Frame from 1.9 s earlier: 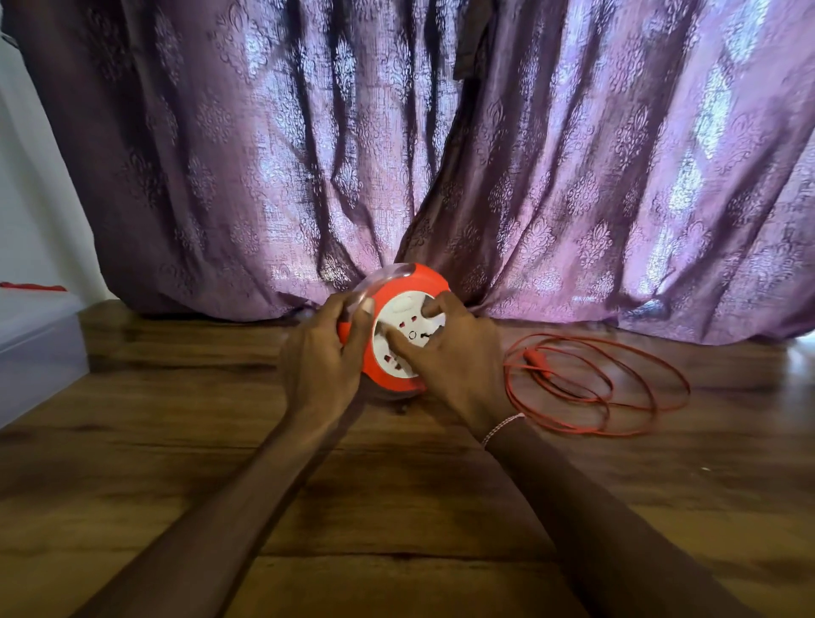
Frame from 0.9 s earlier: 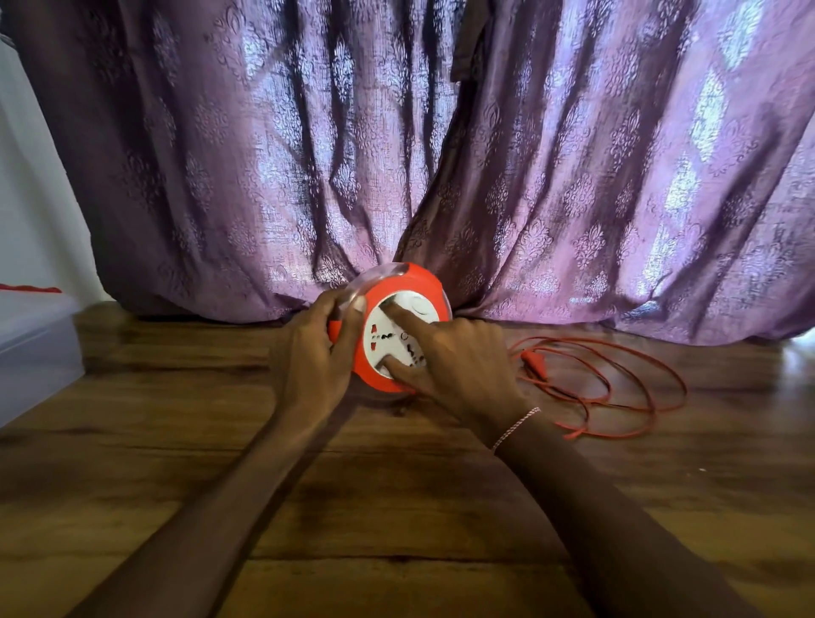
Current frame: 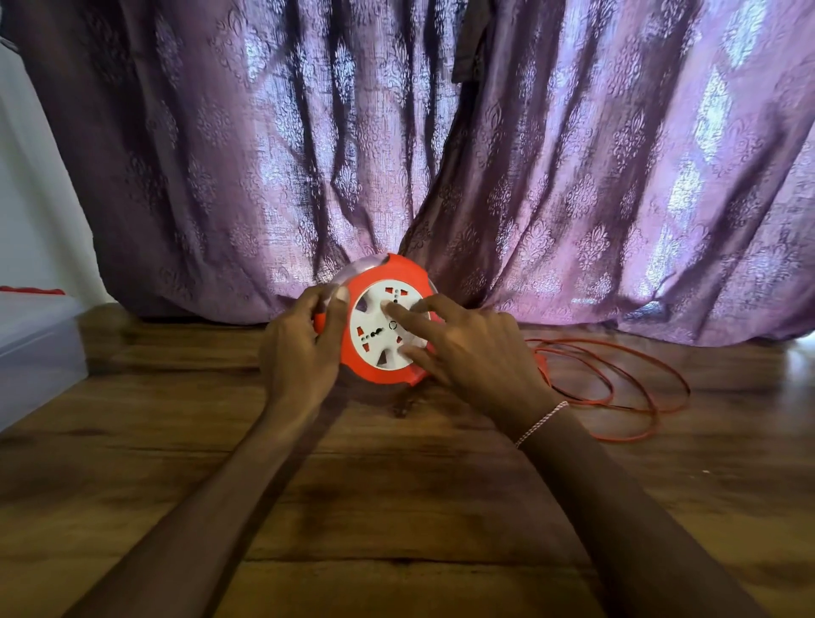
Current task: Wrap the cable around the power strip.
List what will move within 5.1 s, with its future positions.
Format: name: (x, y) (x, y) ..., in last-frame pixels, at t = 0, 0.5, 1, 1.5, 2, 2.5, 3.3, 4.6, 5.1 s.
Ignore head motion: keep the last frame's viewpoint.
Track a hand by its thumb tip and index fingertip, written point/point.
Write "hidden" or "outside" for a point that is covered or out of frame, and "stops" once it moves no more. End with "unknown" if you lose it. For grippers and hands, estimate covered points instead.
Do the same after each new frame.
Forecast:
round red and white power strip reel: (383, 321) (387, 333) (393, 325) (383, 325) (392, 334) (391, 330) (392, 332) (384, 329) (391, 335)
left hand: (334, 289)/(338, 291) (345, 291)/(346, 290) (349, 295)/(349, 288) (337, 293)/(339, 299) (354, 299)/(351, 293) (351, 300)/(348, 294) (349, 299)/(348, 294) (339, 298)/(341, 300) (354, 302)/(352, 297)
right hand: (404, 345)/(391, 301) (368, 362)/(376, 302) (387, 306)/(419, 318) (388, 356)/(373, 306) (372, 348)/(400, 303) (402, 310)/(414, 330) (384, 358)/(380, 301) (397, 359)/(369, 314) (370, 353)/(400, 306)

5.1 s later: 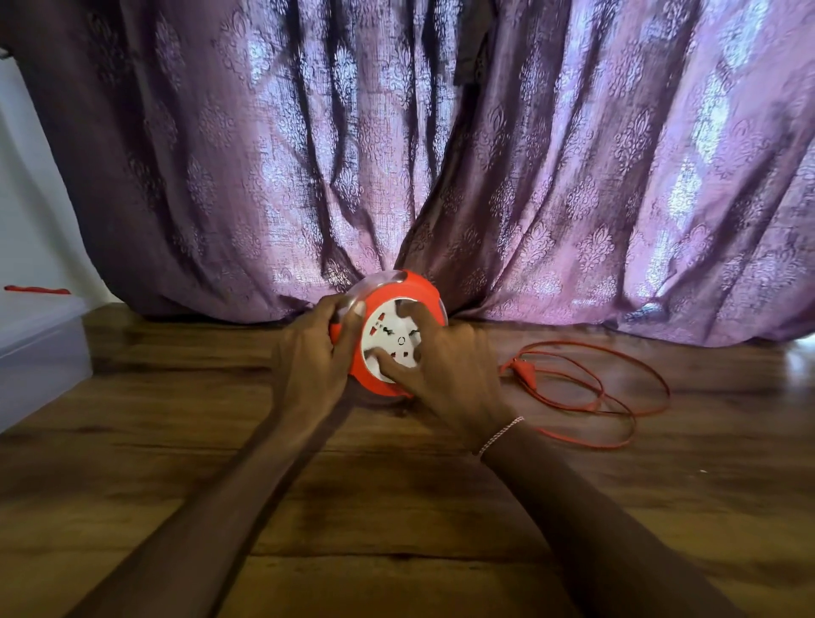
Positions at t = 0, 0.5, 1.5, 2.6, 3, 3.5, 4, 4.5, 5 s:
round red and white power strip reel: (392, 335) (387, 331) (394, 338) (393, 333) (402, 335) (387, 328) (389, 331) (394, 332) (374, 313)
red cable with plug: (586, 391) (586, 391) (586, 391) (586, 391) (586, 391) (586, 391) (586, 391) (586, 391) (489, 388)
left hand: (356, 302)/(354, 298) (351, 302)/(348, 304) (356, 301)/(354, 299) (353, 300)/(353, 300) (368, 302)/(363, 299) (347, 297)/(346, 302) (354, 299)/(350, 294) (359, 301)/(354, 291) (317, 283)/(321, 291)
right hand: (372, 353)/(401, 306) (389, 343)/(408, 307) (381, 361)/(393, 305) (393, 360)/(386, 308) (391, 322)/(428, 323) (401, 351)/(403, 303) (389, 363)/(385, 314) (384, 317)/(417, 318) (515, 328)/(502, 329)

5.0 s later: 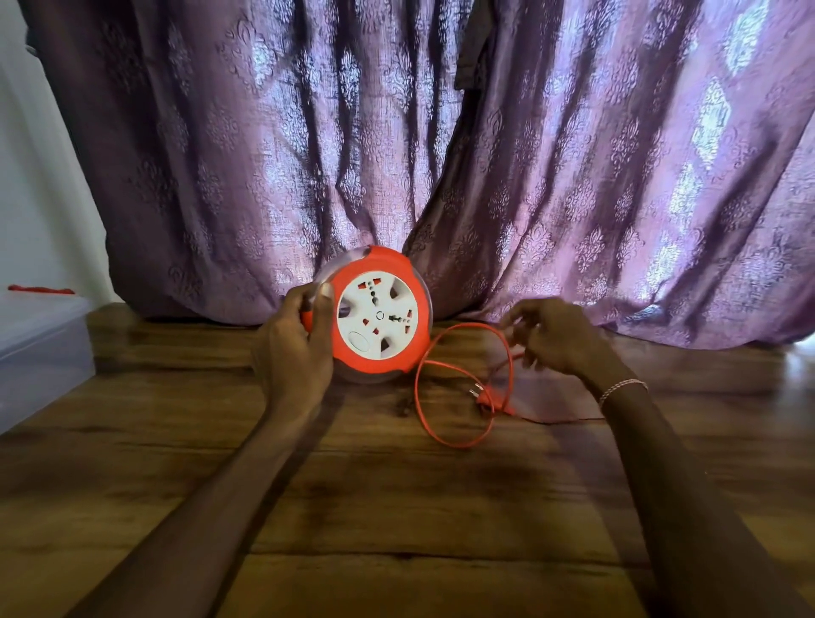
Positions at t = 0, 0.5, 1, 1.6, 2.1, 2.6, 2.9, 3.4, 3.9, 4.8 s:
round red and white power strip reel: (376, 313) (360, 301) (332, 282) (359, 306) (376, 319) (385, 332) (392, 331) (389, 330) (384, 323) (396, 337)
red cable with plug: (490, 389) (486, 385) (483, 398) (486, 442) stops
left hand: (320, 284)/(323, 292) (296, 275)/(303, 289) (265, 265)/(273, 277) (301, 275)/(306, 287) (332, 287)/(333, 287) (347, 295)/(345, 292) (355, 298)/(353, 296) (353, 298)/(350, 296) (340, 293)/(341, 297) (362, 301)/(358, 297)
right hand: (516, 329)/(502, 330) (466, 364)/(452, 354) (443, 337)/(438, 329) (404, 337)/(405, 308) (390, 346)/(368, 309) (378, 358)/(380, 306) (372, 340)/(413, 307) (395, 320)/(433, 324) (388, 352)/(375, 308) (379, 333)/(420, 323)

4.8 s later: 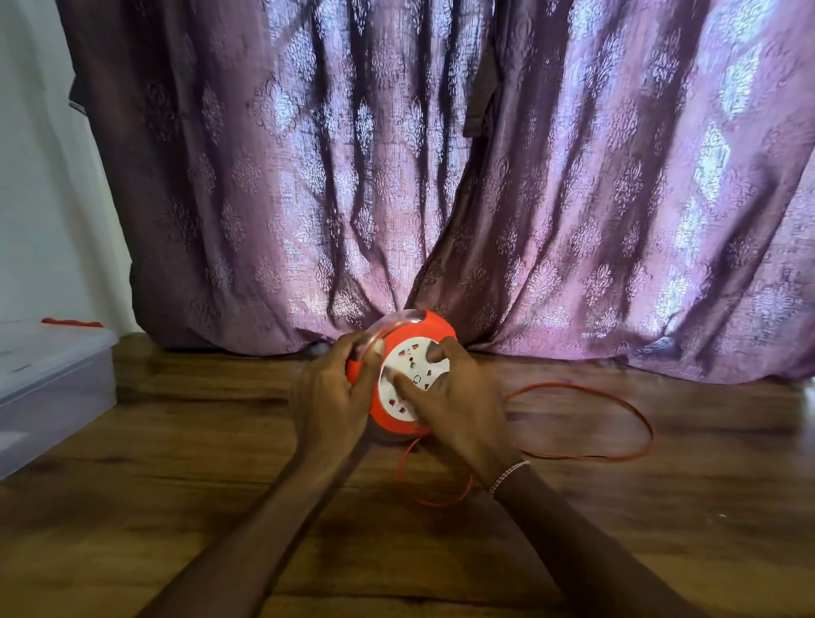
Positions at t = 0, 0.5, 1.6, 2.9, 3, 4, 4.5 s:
round red and white power strip reel: (407, 373) (398, 364) (407, 371) (348, 329) (344, 329) (392, 364) (409, 366)
red cable with plug: (560, 446) (560, 446) (560, 446) (534, 401) (534, 395) (576, 418) (576, 418)
left hand: (376, 339)/(371, 333) (360, 335)/(357, 334) (373, 337)/(372, 335) (286, 314)/(303, 339) (282, 313)/(303, 334) (348, 330)/(352, 335) (370, 335)/(369, 326)
right hand: (391, 370)/(431, 359) (404, 383)/(415, 342) (391, 377)/(430, 352) (457, 409)/(453, 423) (470, 396)/(460, 410) (406, 387)/(380, 351) (387, 378)/(426, 344)

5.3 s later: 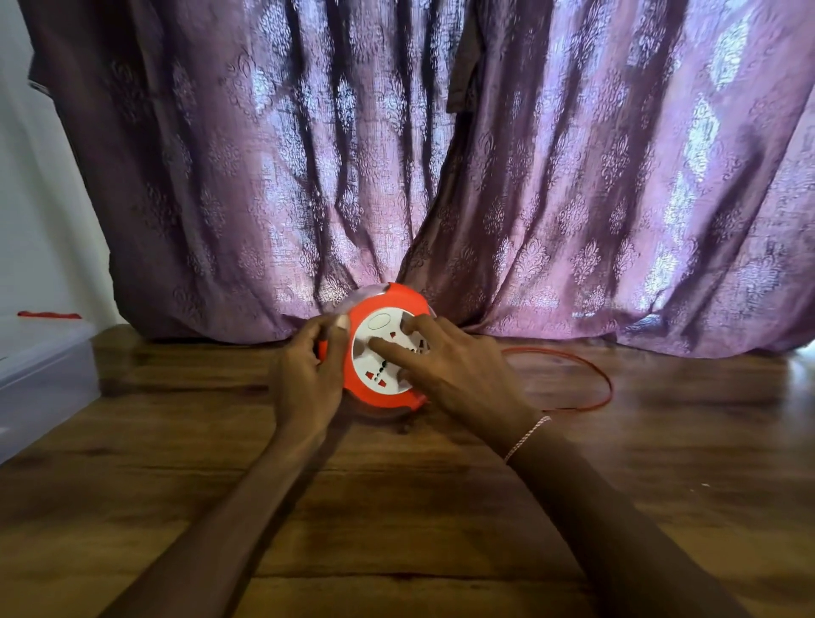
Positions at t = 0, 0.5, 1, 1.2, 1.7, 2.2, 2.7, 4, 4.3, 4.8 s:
round red and white power strip reel: (383, 348) (391, 348) (387, 345) (378, 337) (392, 340) (377, 329) (385, 344) (389, 343) (398, 349) (378, 334)
left hand: (334, 315)/(341, 321) (346, 317)/(349, 314) (341, 316)/(342, 314) (329, 310)/(335, 314) (348, 314)/(349, 306) (321, 308)/(329, 310) (340, 317)/(343, 317) (346, 317)/(345, 315) (363, 323)/(358, 316) (328, 313)/(328, 314)
right hand: (404, 369)/(373, 334) (384, 381)/(384, 326) (392, 349)/(417, 324) (400, 366)/(382, 319) (380, 367)/(398, 313) (449, 293)/(454, 305) (395, 380)/(375, 334) (390, 376)/(373, 324) (378, 341)/(418, 333) (428, 327)/(439, 310)

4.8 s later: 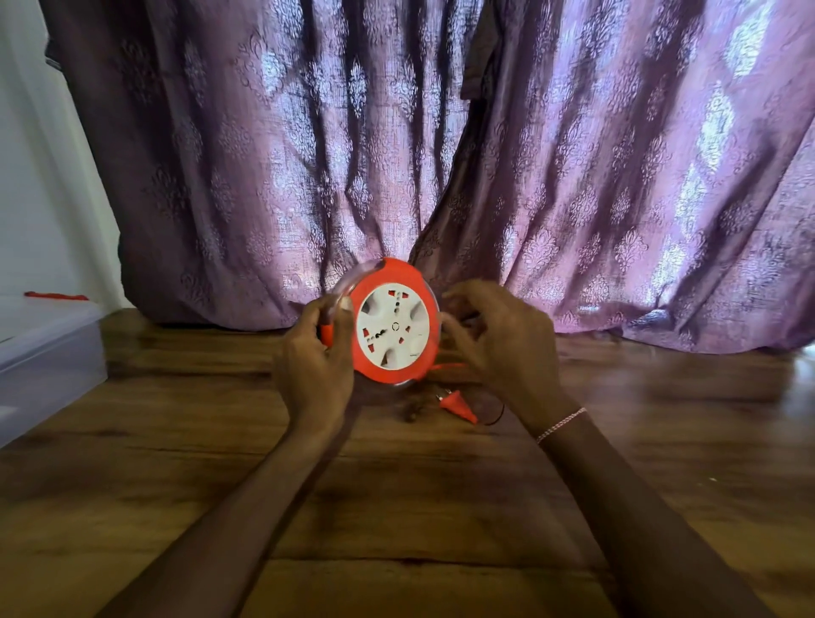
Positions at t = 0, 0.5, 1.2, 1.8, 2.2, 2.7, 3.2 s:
left hand: (339, 299)/(338, 301) (359, 305)/(357, 304) (344, 303)/(345, 300) (351, 300)/(351, 291) (361, 304)/(355, 288) (334, 301)/(343, 327) (331, 308)/(353, 331)
right hand: (440, 316)/(450, 299) (397, 365)/(396, 312) (454, 299)/(468, 304) (399, 356)/(393, 305) (388, 347)/(412, 303) (419, 318)/(427, 296) (455, 311)/(447, 338)

